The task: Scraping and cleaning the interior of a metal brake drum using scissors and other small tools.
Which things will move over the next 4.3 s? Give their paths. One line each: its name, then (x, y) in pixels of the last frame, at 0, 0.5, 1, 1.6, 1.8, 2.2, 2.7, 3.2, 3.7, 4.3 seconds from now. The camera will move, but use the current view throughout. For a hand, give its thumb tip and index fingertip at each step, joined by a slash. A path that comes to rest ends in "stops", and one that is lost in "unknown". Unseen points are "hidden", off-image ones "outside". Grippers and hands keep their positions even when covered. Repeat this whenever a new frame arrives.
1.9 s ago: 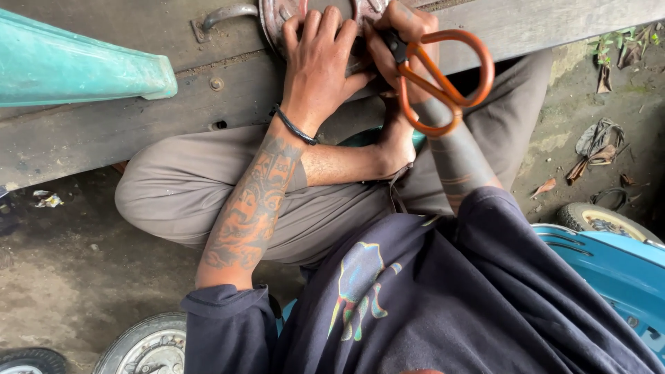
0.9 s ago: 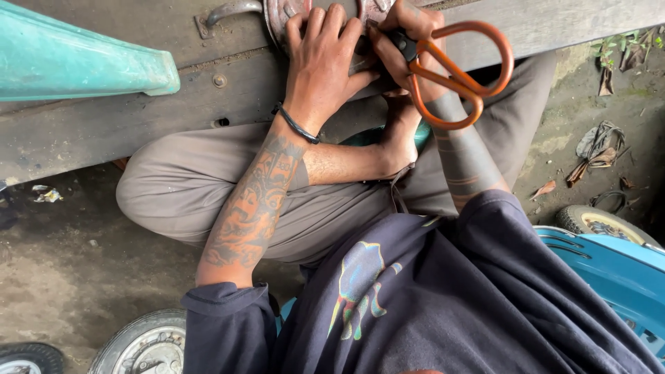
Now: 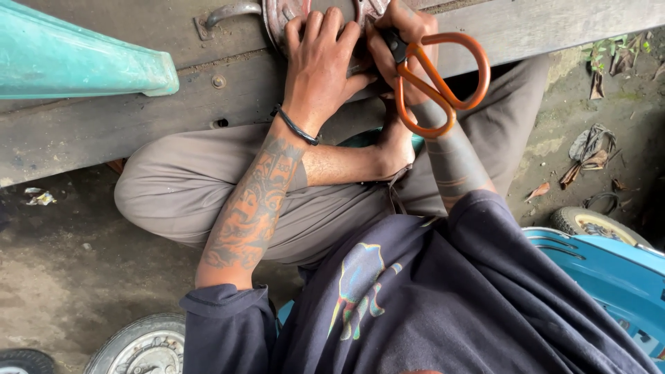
orange-handled scissors: (414, 64) (414, 64) (414, 63) (419, 65) (417, 66) (411, 65) (412, 64) (420, 62) (468, 47) outside
left hand: (372, 74)/(351, 35) (371, 73)/(350, 38) (370, 74)/(351, 37) (369, 75)/(350, 39) (368, 74)/(350, 38) (369, 73)/(354, 34) (370, 75)/(351, 38) (374, 75)/(351, 38) (373, 79)/(348, 39) (349, 42)/(324, 21)
right hand: (369, 33)/(383, 41) (372, 28)/(386, 40) (367, 30)/(386, 44) (367, 41)/(383, 48) (368, 33)/(382, 43) (366, 29)/(382, 43) (364, 32)/(381, 45) (369, 33)/(384, 44) (398, 15)/(417, 24) (453, 12)/(454, 4)

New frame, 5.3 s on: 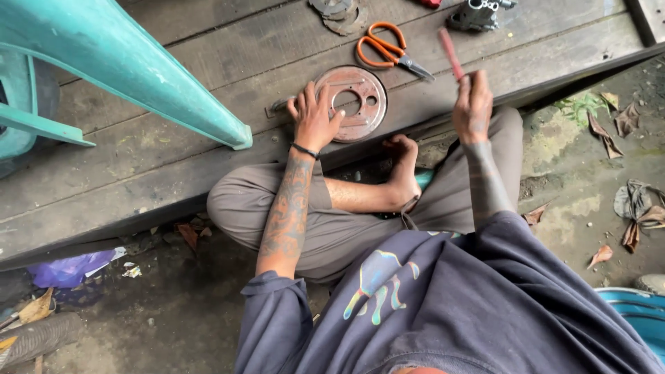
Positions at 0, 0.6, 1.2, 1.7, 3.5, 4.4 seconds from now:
red toothbrush: (452, 57) (409, 98) (407, 104) (418, 72) (394, 84) (410, 107)
left hand: (341, 113)/(326, 87) (338, 106)/(325, 82) (335, 109)/(328, 84) (332, 109)/(327, 86) (314, 97)/(325, 82) (333, 106)/(322, 86)
right hand: (462, 78)/(461, 84) (419, 105)/(412, 100) (423, 107)/(407, 98) (417, 98)/(416, 86) (403, 88)/(393, 84) (425, 116)/(411, 105)

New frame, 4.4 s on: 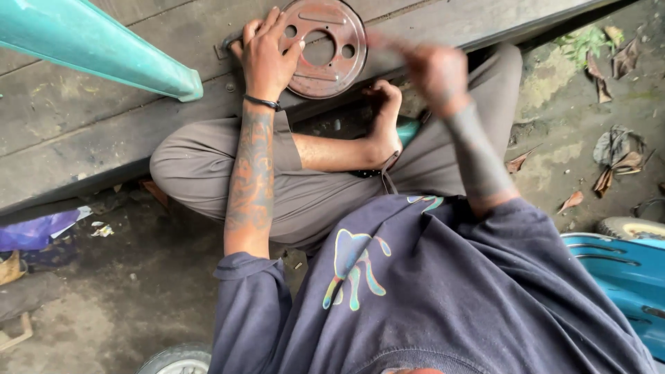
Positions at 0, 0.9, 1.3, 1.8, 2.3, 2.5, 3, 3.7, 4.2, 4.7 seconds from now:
round rusty metal brake drum plate: (319, 48) (315, 48) outside outside outside (195, 12) (187, 32) (192, 30) stops
red toothbrush: (395, 45) (415, 52) (462, 45) (476, 73) (345, 95) (336, 48) (406, 45) (543, 20) (285, 32) (574, 0)
left hand: (301, 42)/(286, 14) (292, 47)/outside (281, 2)/(264, 4) (249, 2)/(271, 8) (190, 15)/(177, 12) (171, 32)/(162, 32) (167, 48)/(155, 44) (176, 45)/(166, 42) (180, 45)/(158, 31) (185, 43)/(174, 31)
right hand: (412, 57)/(396, 42) (431, 67)/(427, 54) (478, 66)/(474, 51) (491, 94)/(485, 79) (359, 104)/(352, 91) (365, 83)/(370, 77) (423, 70)/(419, 72) (557, 49)/(539, 61) (310, 52)/(290, 28) (581, 9)/outside

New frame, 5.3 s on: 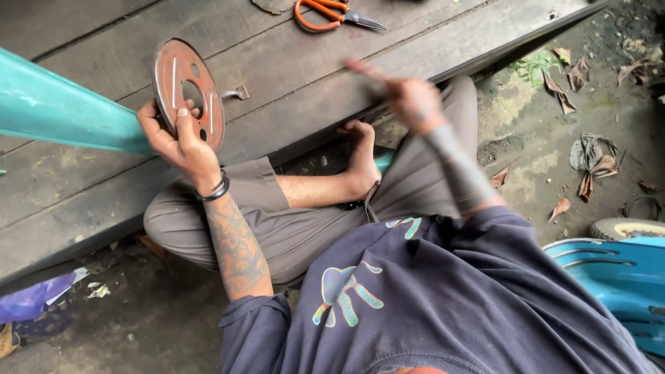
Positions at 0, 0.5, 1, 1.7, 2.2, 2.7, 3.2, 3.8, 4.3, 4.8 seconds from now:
round rusty metal brake drum plate: (190, 97) (193, 97) (183, 100) (215, 98) (294, 92) (300, 97) (294, 85) (297, 83) (301, 85) (313, 87)
red toothbrush: (372, 74) (377, 78) (402, 48) (413, 61) (528, 8) (346, 70) (329, 91) (321, 84) (338, 49) (355, 36)
left hand: (180, 112)/(169, 102) (182, 108)/(174, 98) (178, 117)/(171, 107) (191, 122)/(184, 117) (268, 92)/(262, 82) (278, 101)/(251, 82) (286, 98)/(256, 72) (288, 94)/(263, 67) (293, 94)/(269, 69) (297, 86)/(275, 64)
right hand: (400, 103)/(389, 90) (392, 115)/(391, 96) (424, 80)/(423, 79) (437, 79)/(427, 69) (526, 34)/(518, 30) (364, 80)/(356, 73) (348, 75)/(348, 73) (330, 64)/(346, 62) (351, 34)/(361, 38) (365, 21)/(376, 26)

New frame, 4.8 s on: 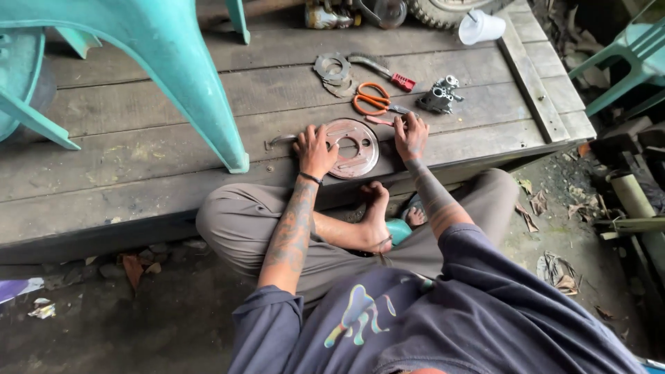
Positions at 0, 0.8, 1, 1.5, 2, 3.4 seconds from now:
round rusty metal brake drum plate: (347, 148) (343, 143) (336, 138) (344, 140) stops
red toothbrush: (384, 122) (375, 85) (398, 74) (385, 146) (379, 127) (369, 154)
left hand: (335, 145)/(324, 126) (330, 143)/(317, 124) (323, 142)/(308, 119) (342, 143)/(322, 123) stops
right hand: (394, 114)/(400, 119) (375, 99)/(392, 92) (379, 175)/(382, 163) (386, 143)/(398, 132) (377, 130)/(397, 127) (372, 149)/(390, 147)

